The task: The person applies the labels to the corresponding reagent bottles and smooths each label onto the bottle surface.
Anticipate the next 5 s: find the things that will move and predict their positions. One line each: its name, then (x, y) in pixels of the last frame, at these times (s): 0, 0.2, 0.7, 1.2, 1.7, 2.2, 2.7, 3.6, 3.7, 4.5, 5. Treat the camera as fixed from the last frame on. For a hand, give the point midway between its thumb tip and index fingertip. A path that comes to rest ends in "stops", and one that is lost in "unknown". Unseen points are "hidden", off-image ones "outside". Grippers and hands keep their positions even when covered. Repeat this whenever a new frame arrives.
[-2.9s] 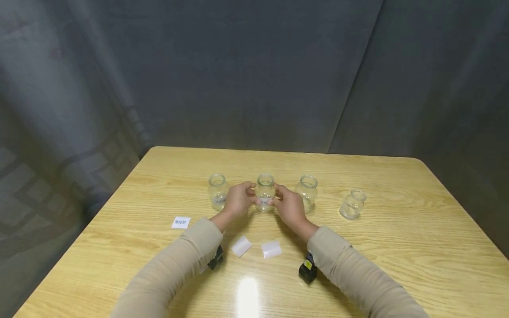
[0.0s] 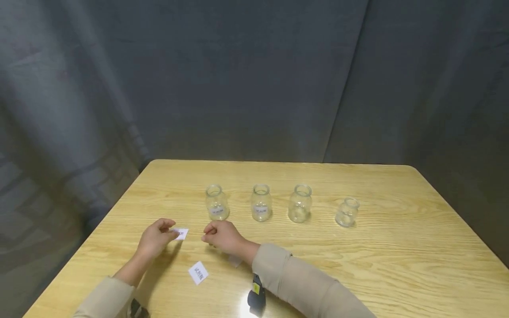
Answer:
white printed label: (180, 234) (180, 234) (179, 233) (181, 232) (182, 231) (197, 231) (214, 230) (241, 217) (242, 217) (251, 222) (255, 229)
left hand: (176, 231) (170, 234) (170, 235) (173, 235) (176, 230) (192, 229) (207, 231) (234, 223) (235, 223) (245, 221) (248, 224)
right hand: (204, 239) (198, 239) (192, 237) (186, 239) (191, 232) (204, 230) (218, 229) (244, 219) (246, 220) (254, 220) (255, 224)

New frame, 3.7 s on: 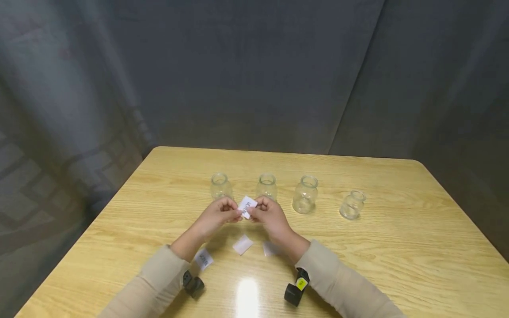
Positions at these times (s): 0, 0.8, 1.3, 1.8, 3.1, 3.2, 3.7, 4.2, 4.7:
white printed label: (247, 208) (257, 212) (260, 219) (263, 222) (261, 220) (261, 221) (263, 225) (265, 227) (274, 227)
left hand: (241, 213) (251, 212) (254, 214) (256, 219) (262, 222) (262, 223) (259, 224) (259, 225) (259, 230)
right hand: (251, 210) (260, 210) (261, 215) (262, 219) (263, 223) (264, 224) (266, 224) (270, 228) (277, 225)

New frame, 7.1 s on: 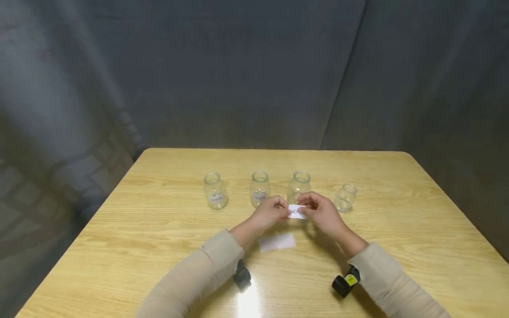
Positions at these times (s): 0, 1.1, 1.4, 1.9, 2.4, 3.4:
white printed label: (297, 211) (301, 203) (300, 201) stops
left hand: (294, 213) (299, 206) (298, 204) (298, 202) (297, 200) (298, 194)
right hand: (301, 207) (313, 203) (311, 201) (311, 200) (312, 197) (313, 194)

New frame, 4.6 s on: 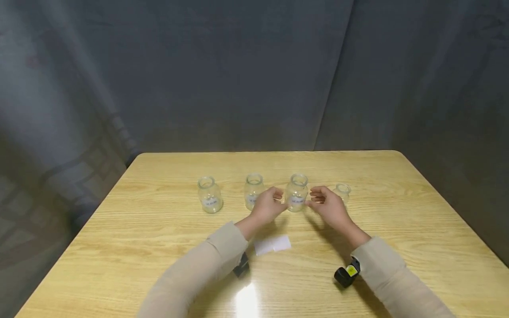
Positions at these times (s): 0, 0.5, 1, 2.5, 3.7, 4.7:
white printed label: hidden hidden hidden (195, 264) (195, 263) (215, 237)
left hand: (289, 201) (278, 210) (259, 218) (193, 255) (192, 264) (211, 235)
right hand: (313, 197) (298, 204) (275, 219) (211, 258) (199, 265) (222, 238)

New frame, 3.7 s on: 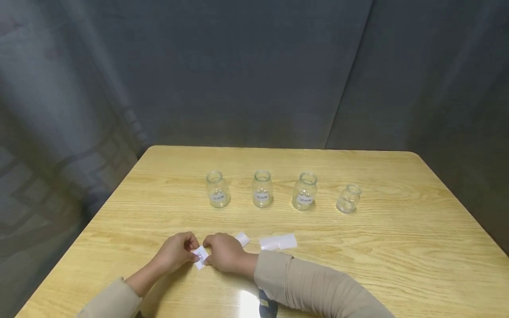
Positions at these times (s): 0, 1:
white printed label: (200, 257) (221, 233)
left hand: (198, 258) (217, 230)
right hand: (205, 259) (228, 234)

